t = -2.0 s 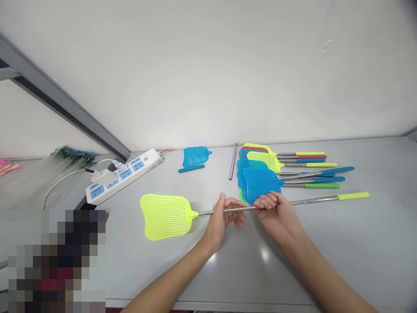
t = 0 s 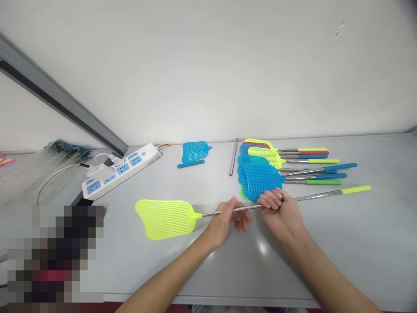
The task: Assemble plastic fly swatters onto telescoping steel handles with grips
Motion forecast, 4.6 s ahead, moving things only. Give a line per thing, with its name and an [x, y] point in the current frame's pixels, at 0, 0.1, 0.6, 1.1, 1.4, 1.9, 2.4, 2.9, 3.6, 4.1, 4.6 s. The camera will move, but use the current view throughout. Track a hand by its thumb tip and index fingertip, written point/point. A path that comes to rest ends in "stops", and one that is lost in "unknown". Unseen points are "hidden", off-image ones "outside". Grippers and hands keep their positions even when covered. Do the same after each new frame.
left hand: [236, 197]/[253, 221] [235, 197]/[253, 221] [235, 197]/[253, 221] [235, 197]/[250, 220] [235, 197]/[250, 219] [236, 198]/[250, 219] [236, 197]/[250, 221] [237, 199]/[247, 231] [237, 198]/[249, 229] [237, 198]/[250, 227] [241, 200]/[252, 225]

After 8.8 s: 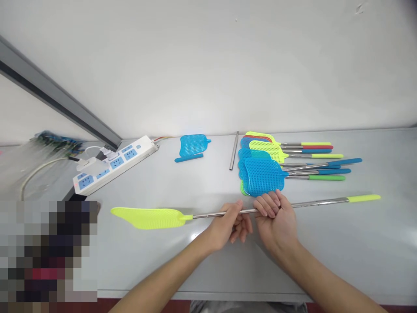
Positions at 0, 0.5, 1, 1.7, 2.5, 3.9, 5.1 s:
neon yellow fly swatter with telescoping steel handle: [244, 211] [245, 212] [244, 212] [245, 212] [242, 216] [258, 198] [292, 182]
left hand: [242, 202]/[252, 234] [242, 202]/[253, 234] [243, 203]/[254, 235] [243, 201]/[254, 232] [248, 206]/[251, 241] [208, 187]/[231, 195] [207, 184]/[217, 182]
right hand: [280, 188]/[280, 206] [278, 188]/[279, 206] [276, 189]/[279, 206] [274, 189]/[280, 206] [271, 189]/[279, 206] [286, 179]/[296, 193] [303, 166]/[310, 184]

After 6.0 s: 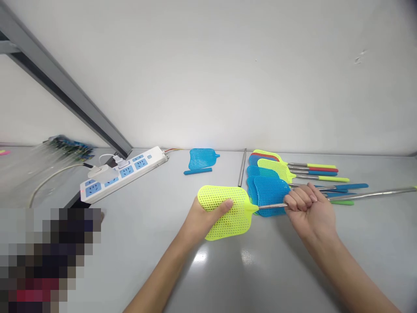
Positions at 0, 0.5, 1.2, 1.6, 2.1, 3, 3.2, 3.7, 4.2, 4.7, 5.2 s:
neon yellow fly swatter with telescoping steel handle: [306, 203] [308, 212] [310, 214] [309, 210] [312, 204] [314, 209] [312, 208] [304, 209] [306, 208] [302, 209] [303, 210]
left hand: [233, 200]/[231, 198] [239, 202]/[236, 200] [239, 202]/[238, 200] [241, 203]/[239, 201] [246, 205]/[245, 201] [246, 205]/[245, 202] [245, 206]/[244, 203] [243, 205]/[243, 203] stops
right hand: [306, 184]/[315, 202] [309, 192]/[313, 213] [305, 195]/[308, 215] [301, 194]/[307, 212] [314, 186]/[318, 201] [329, 195]/[336, 208] [326, 194]/[333, 207] [319, 193]/[326, 205] [322, 192]/[326, 206] [313, 192]/[317, 209] [307, 194]/[311, 211]

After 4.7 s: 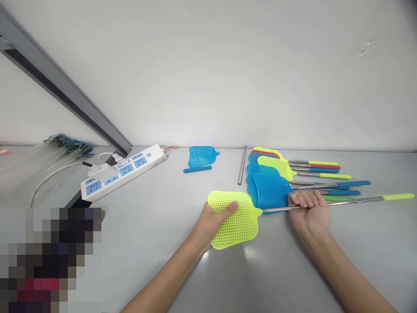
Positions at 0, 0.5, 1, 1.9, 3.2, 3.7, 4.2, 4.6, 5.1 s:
neon yellow fly swatter with telescoping steel handle: [303, 207] [304, 207] [308, 205] [311, 204] [309, 205] [306, 208] [307, 211] [304, 208] [291, 201]
left hand: [239, 201]/[238, 201] [241, 202]/[241, 201] [241, 203]/[242, 201] [241, 204]/[244, 201] [239, 203]/[241, 202] [240, 204]/[241, 202] [244, 205]/[244, 205] [241, 203]/[242, 200] [225, 191]/[225, 193]
right hand: [314, 190]/[318, 207] [309, 191]/[312, 209] [312, 189]/[317, 206] [313, 189]/[320, 204] [324, 189]/[333, 204] [314, 191]/[319, 208] [307, 194]/[310, 212] [301, 191]/[309, 207] [300, 187]/[310, 200]

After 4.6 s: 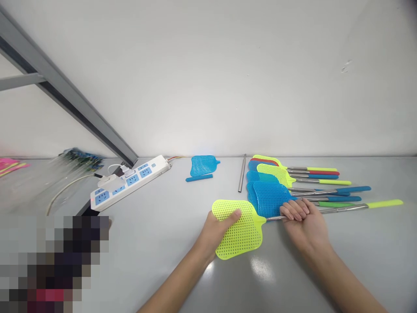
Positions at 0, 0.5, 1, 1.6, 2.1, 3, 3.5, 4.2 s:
neon yellow fly swatter with telescoping steel handle: [302, 215] [289, 208] [293, 209] [302, 216] [303, 216] [296, 208] [296, 213] [299, 211]
left hand: [240, 211]/[242, 208] [225, 200]/[226, 201] [225, 199]/[226, 201] [229, 203]/[229, 206] [234, 204]/[233, 205] stops
right hand: [300, 198]/[308, 215] [299, 194]/[309, 207] [306, 194]/[316, 212] [310, 199]/[312, 223] [307, 199]/[308, 221] [310, 187]/[318, 203] [310, 193]/[315, 213] [312, 191]/[317, 210]

